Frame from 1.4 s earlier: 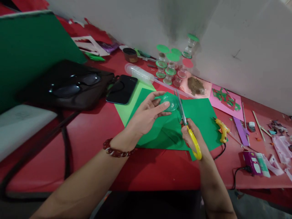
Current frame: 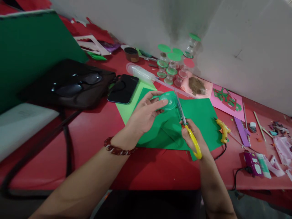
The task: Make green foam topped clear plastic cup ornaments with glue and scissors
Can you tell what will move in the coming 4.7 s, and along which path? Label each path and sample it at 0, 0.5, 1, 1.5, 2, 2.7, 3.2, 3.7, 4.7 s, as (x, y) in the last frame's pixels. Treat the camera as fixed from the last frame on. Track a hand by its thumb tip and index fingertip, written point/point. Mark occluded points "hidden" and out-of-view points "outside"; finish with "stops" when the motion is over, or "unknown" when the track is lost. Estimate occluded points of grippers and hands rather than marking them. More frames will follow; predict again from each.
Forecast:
left hand: (170, 100)/(162, 95) (172, 102)/(166, 95) (169, 100)/(162, 93) (164, 96)/(158, 91) (170, 100)/(164, 95) (167, 99)/(160, 95) (166, 97)/(161, 94) (169, 100)/(165, 95) (171, 103)/(167, 96)

